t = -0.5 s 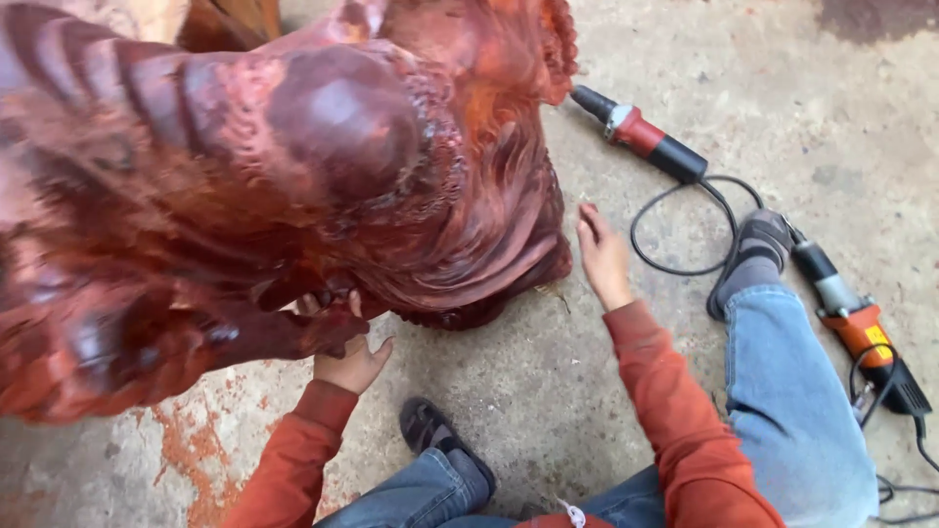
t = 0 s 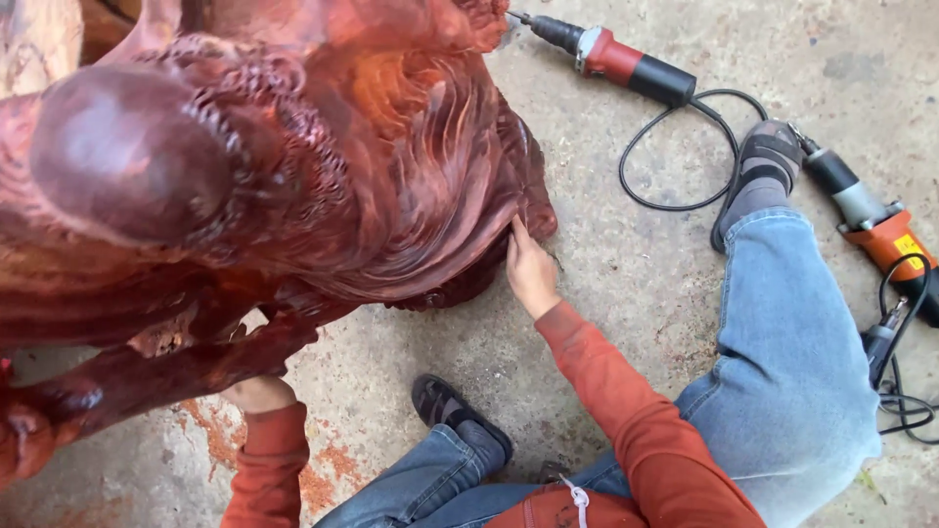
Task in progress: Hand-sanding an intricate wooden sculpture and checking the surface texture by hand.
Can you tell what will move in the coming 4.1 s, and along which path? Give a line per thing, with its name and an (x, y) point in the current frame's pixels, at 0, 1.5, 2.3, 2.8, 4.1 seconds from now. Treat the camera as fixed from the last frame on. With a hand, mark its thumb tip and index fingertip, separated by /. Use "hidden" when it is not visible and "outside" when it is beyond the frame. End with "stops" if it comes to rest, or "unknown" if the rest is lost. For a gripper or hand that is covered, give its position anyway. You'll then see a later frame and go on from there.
large reddish carved wooden sculpture: (293, 169) (214, 302) (232, 326) (271, 279) (265, 285)
left hand: (344, 300)/(282, 276) (277, 373)/(245, 337) (253, 388)/(246, 347) (298, 357)/(271, 315) (297, 358)/(228, 309)
right hand: (514, 236)/(513, 210) (454, 292)/(462, 289) (448, 301)/(427, 284) (433, 304)/(423, 300) (442, 308)/(418, 309)

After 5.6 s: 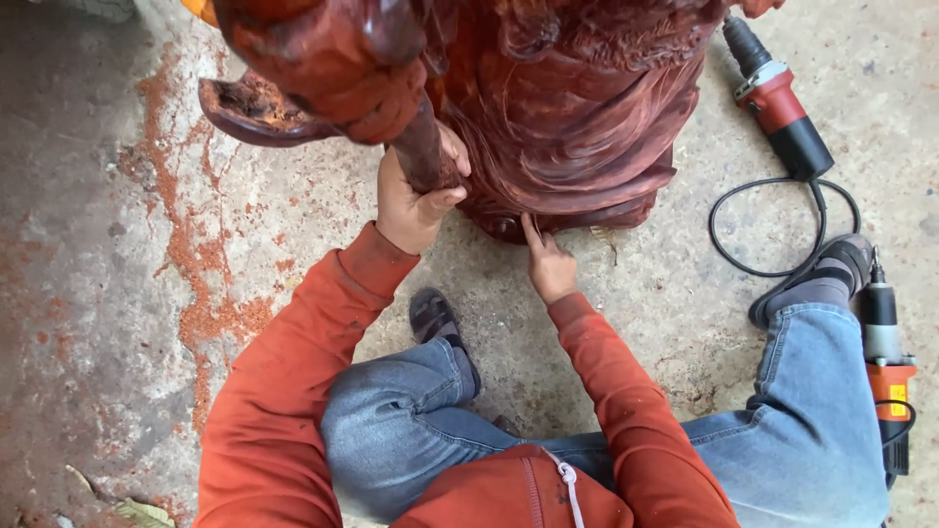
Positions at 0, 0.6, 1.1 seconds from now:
large reddish carved wooden sculpture: (499, 91) (511, 48) (521, 42)
right hand: (537, 246)/(523, 214) (553, 247)/(555, 212) (561, 265)/(567, 228)

